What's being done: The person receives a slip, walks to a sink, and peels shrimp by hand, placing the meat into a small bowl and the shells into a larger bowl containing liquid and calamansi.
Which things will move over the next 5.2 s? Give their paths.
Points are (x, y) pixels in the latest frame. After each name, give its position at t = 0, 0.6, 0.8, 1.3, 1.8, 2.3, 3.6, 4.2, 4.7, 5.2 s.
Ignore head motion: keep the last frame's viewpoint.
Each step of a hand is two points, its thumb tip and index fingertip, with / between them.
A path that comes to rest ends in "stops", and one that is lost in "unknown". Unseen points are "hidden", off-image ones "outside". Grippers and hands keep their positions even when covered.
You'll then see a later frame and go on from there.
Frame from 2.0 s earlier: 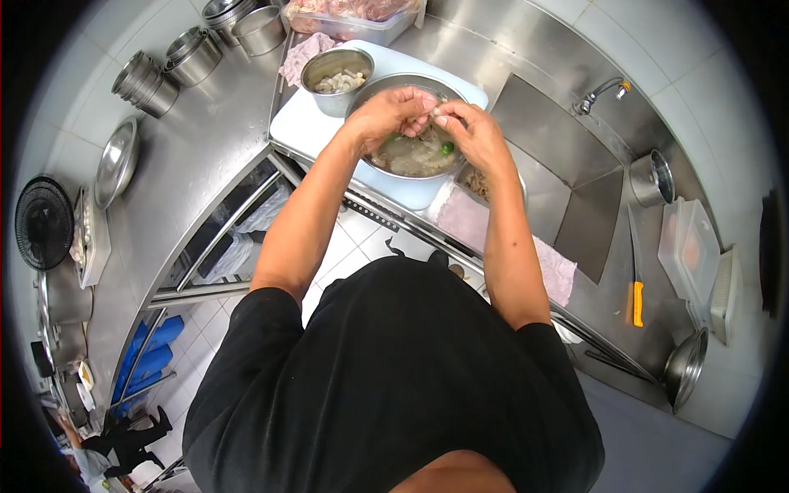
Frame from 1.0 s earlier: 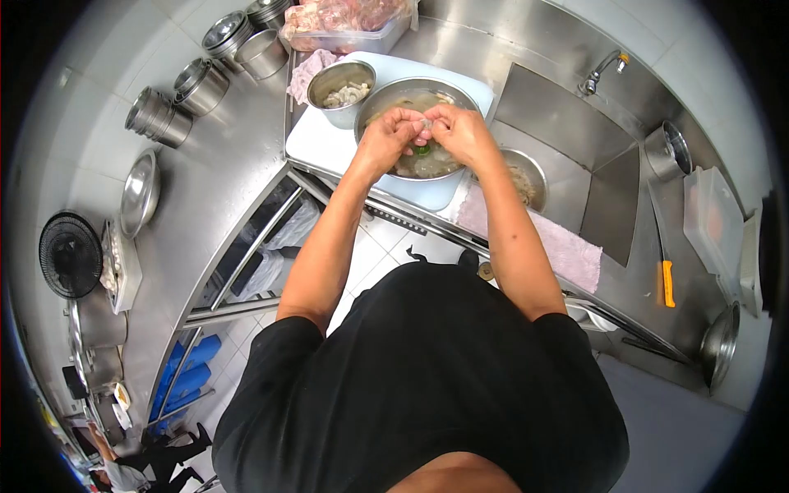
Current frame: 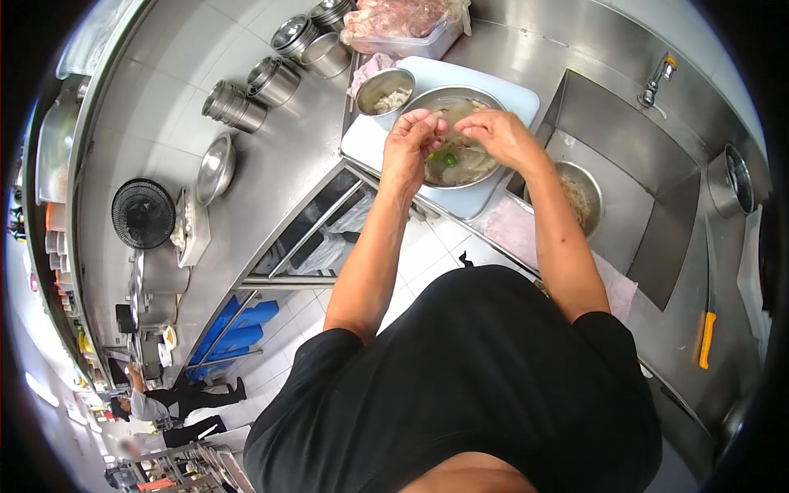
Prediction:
raw shrimp: (441, 131) (461, 134) (459, 129) hidden hidden hidden hidden hidden hidden hidden
raw shrimp: hidden hidden hidden hidden hidden (453, 115) (468, 128) (459, 115) (465, 124) (462, 112)
left hand: (430, 119)/(426, 115) (449, 120)/(438, 103) (452, 117)/(445, 100) (433, 100)/(430, 91) (446, 131)/(438, 124) (453, 128)/(446, 122) (470, 120)/(469, 118) (444, 117)/(450, 112) (463, 127)/(457, 128) (450, 99)/(454, 110)
right hand: (465, 130)/(458, 124) (467, 141)/(473, 141) (471, 140)/(478, 141) (495, 121)/(492, 117) (557, 153)/(556, 139) (460, 116)/(461, 114) (504, 128)/(496, 112) (473, 119)/(462, 115) (474, 125)/(472, 126) (474, 124)/(480, 132)

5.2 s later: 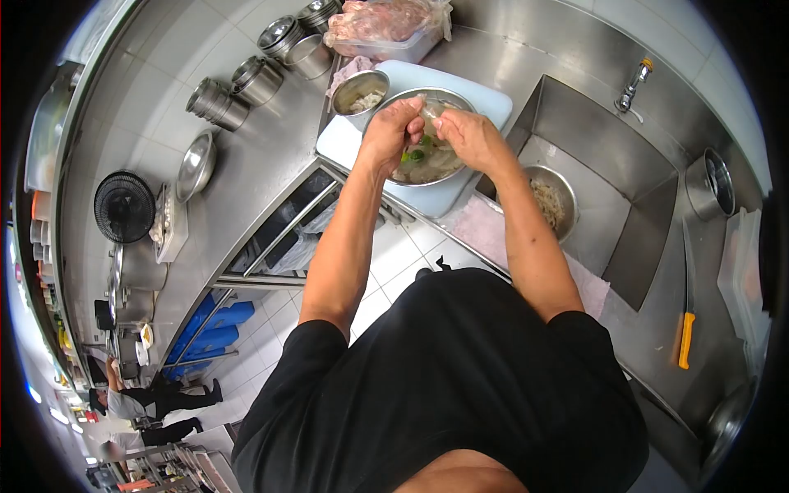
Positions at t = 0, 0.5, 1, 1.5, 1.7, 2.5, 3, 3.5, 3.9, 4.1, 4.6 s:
raw shrimp: (429, 111) (448, 104) hidden hidden hidden hidden hidden hidden hidden hidden hidden
raw shrimp: hidden hidden hidden (429, 112) (429, 113) (420, 135) (421, 139) (422, 126) (428, 126) (427, 129) (419, 119)
left hand: (418, 98)/(421, 110) (433, 91)/(432, 86) (448, 140)/(447, 129) (422, 109)/(421, 113) (424, 104)/(427, 112) (417, 137)/(420, 138) (421, 139)/(423, 142) (409, 127)/(413, 123) (420, 135)/(420, 126) (417, 134)/(419, 131) (411, 107)/(415, 113)
right hand: (440, 123)/(446, 131) (461, 122)/(465, 125) (492, 134)/(489, 109) (438, 118)/(433, 108) (438, 121)/(435, 114) (427, 136)/(425, 129) (431, 141)/(426, 136) (430, 128)/(421, 125) (428, 131)/(435, 124) (427, 136)/(433, 134) (426, 128)/(432, 126)

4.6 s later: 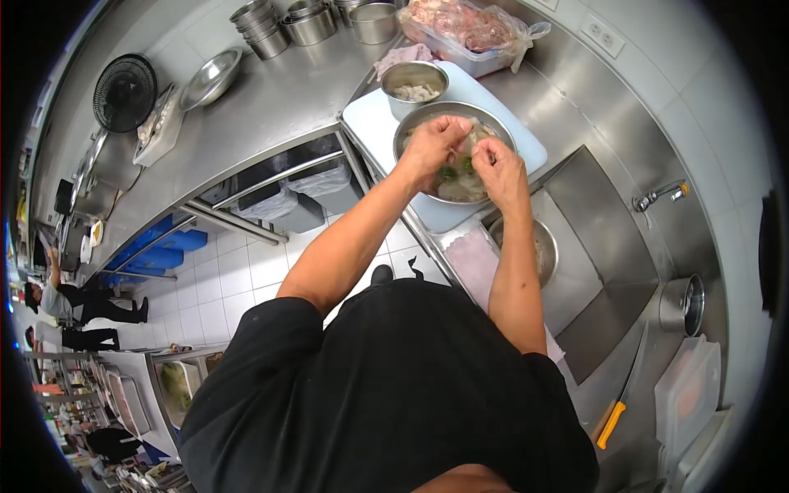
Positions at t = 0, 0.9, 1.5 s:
left hand: (469, 125)/(468, 131) (459, 129)/(452, 125) (482, 128)/(476, 131)
right hand: (473, 151)/(477, 151) (507, 166)/(514, 157) (481, 146)/(483, 137)

